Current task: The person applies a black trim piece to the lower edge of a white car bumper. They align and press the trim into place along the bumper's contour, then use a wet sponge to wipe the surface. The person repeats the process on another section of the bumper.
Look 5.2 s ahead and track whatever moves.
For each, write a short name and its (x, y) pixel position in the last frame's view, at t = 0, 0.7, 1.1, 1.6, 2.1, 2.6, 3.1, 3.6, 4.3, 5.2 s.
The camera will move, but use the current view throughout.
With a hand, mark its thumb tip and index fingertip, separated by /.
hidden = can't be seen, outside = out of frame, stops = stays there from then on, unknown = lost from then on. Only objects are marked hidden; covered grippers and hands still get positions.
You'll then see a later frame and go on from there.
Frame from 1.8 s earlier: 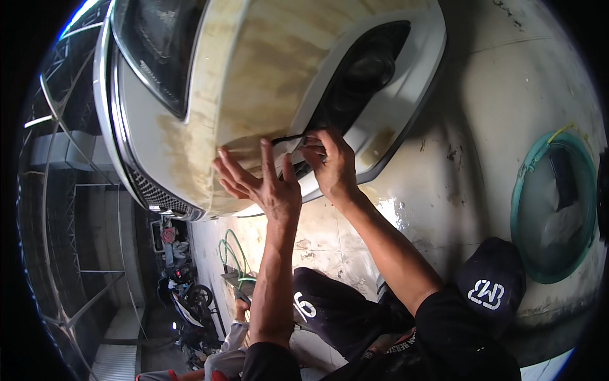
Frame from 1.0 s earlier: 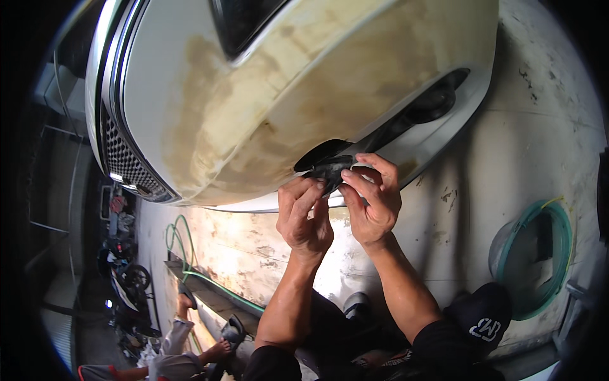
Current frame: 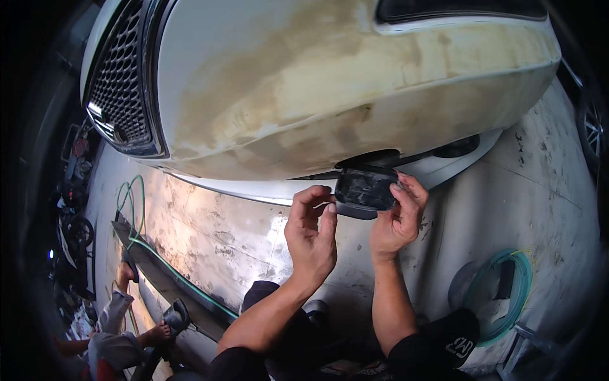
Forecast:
small grey and black plastic cover: (366, 189) (376, 186) (379, 181) (378, 170) (373, 169) (367, 162) (369, 162) (378, 156) (382, 150) (396, 155)
left hand: (332, 205)/(323, 189) (350, 201)/(347, 185) (353, 201)/(347, 180) (358, 201)/(345, 166) (354, 203)/(339, 169) (350, 203)/(340, 170) (355, 211)/(341, 170) (354, 201)/(349, 172) (354, 163)/(358, 166) (362, 166)/(366, 164)
right hand: (379, 193)/(391, 185) (391, 196)/(404, 182) (398, 191)/(409, 176) (401, 173)/(413, 163) (394, 171)/(406, 163) (391, 163)/(399, 161) (377, 170)/(412, 157) (344, 164)/(441, 143) (359, 161)/(443, 137) (361, 161)/(443, 145)

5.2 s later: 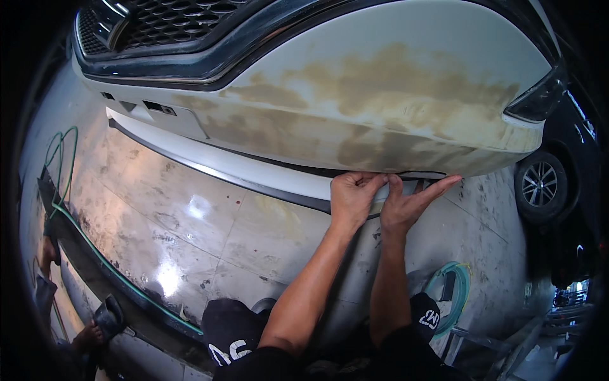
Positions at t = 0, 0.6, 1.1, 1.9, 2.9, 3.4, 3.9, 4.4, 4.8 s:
left hand: (385, 176)/(385, 174) (386, 171)/(386, 172) (394, 172)/(389, 174) (412, 175)/(406, 181) (398, 173)/(393, 180) (389, 173)/(394, 177) (381, 176)/(385, 177) (383, 176)/(389, 177) (388, 174)/(395, 179)
right hand: (389, 171)/(457, 178) (396, 166)/(464, 177) (398, 171)/(459, 174) (414, 170)/(469, 169) (426, 180)/(468, 176) (421, 174)/(469, 177) (410, 187)/(441, 180) (413, 186)/(437, 177) (421, 183)/(440, 178)

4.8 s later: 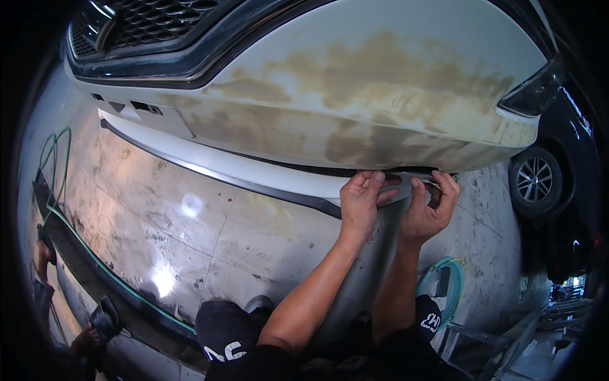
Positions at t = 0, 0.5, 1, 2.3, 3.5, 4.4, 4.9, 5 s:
small grey and black plastic cover: (410, 175) (409, 174) (407, 173) (417, 175) (387, 173) (384, 175) (396, 193) (399, 193)
left hand: (379, 169)/(386, 175) (386, 173)/(391, 171) (388, 173)/(388, 174) (410, 182)/(473, 137) (383, 175)/(403, 166) (378, 181)/(398, 173) (390, 204)/(410, 201) (393, 204)/(410, 203)
right hand: (413, 178)/(433, 173) (413, 179)/(431, 170) (409, 187)/(432, 175) (404, 195)/(418, 186) (374, 175)/(390, 173) (376, 176)/(389, 168) (403, 184)/(406, 174) (411, 175)/(409, 169)

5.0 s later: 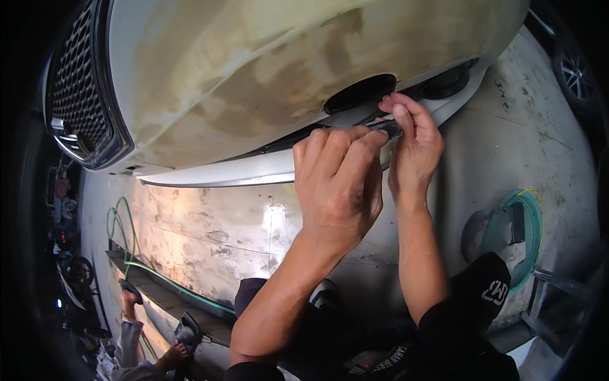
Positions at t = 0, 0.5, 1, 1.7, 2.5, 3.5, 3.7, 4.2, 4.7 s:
small grey and black plastic cover: (379, 130) (375, 127) (388, 127) (380, 138) (377, 118) (375, 120) (373, 115) (370, 109) (358, 119)
left hand: (366, 148)/(377, 139) (339, 147)/(343, 136) (360, 145)/(370, 130) (348, 158)/(340, 141) (347, 145)/(345, 131) (347, 148)/(343, 136) (345, 143)/(341, 130) (339, 131)/(330, 125) (332, 146)/(326, 139)
right hand: (395, 102)/(393, 96) (401, 90)/(399, 94) (403, 117)/(391, 101) (394, 140)/(392, 122) (393, 116)/(405, 98) (390, 120)/(400, 102) (390, 115)/(401, 99) (387, 104)/(397, 98) (380, 119)/(393, 102)

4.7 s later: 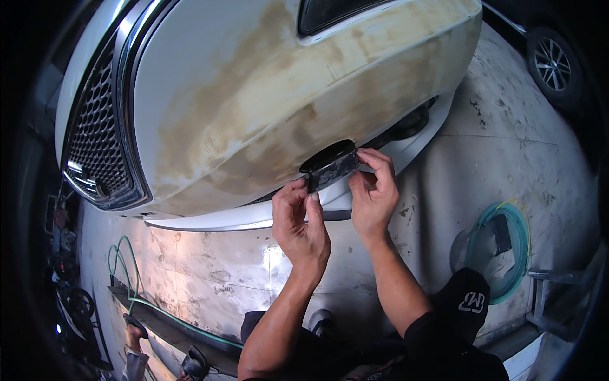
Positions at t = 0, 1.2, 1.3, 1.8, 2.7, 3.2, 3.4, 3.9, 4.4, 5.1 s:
small grey and black plastic cover: (333, 171) (335, 166) (333, 165) (339, 167) (358, 165) (347, 162) (335, 175) (325, 170) (325, 163) (330, 161)
left hand: (314, 195)/(309, 190) (314, 189)/(309, 184) (313, 187)/(308, 183) (320, 192)/(315, 191) (342, 196)/(334, 189) (318, 185)/(313, 182) (321, 197)/(317, 193) (308, 193)/(304, 188) (304, 186)/(303, 181) (316, 196)/(304, 171)
right hand: (352, 169)/(361, 154) (352, 160)/(360, 151) (352, 159)/(359, 151) (354, 161)/(362, 149) (378, 156)/(382, 143) (357, 161)/(365, 149) (352, 169)/(359, 154) (344, 169)/(354, 155) (346, 160)/(358, 152) (339, 171)/(382, 139)

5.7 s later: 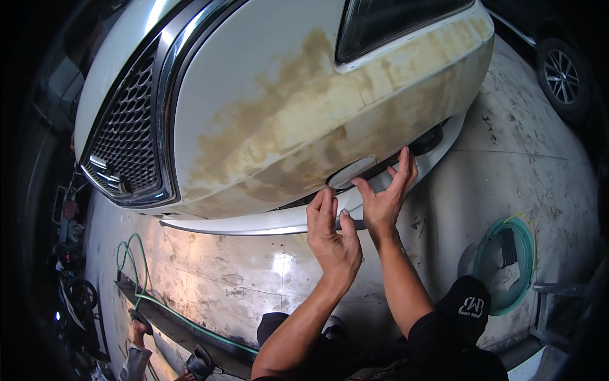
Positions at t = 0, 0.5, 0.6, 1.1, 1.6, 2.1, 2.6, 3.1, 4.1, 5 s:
small grey and black plastic cover: (351, 172) (350, 172) (352, 171) (357, 169) (354, 169) (357, 165) (367, 162) (373, 162) (364, 162) (352, 160)
left hand: (341, 214)/(326, 185) (351, 215)/(330, 186) (351, 216)/(331, 186) (355, 221)/(334, 184) (348, 215)/(328, 188) (331, 193)/(333, 187) (341, 178)/(356, 179) (349, 175)/(363, 175) (347, 170)/(359, 173) (335, 167)/(351, 175)
right hand: (352, 179)/(404, 147) (339, 189)/(398, 146) (339, 187)/(399, 145) (345, 181)/(404, 142) (339, 185)/(399, 141) (340, 180)/(401, 138) (356, 174)/(407, 136) (363, 168)/(416, 131) (352, 164)/(422, 132) (336, 166)/(416, 130)

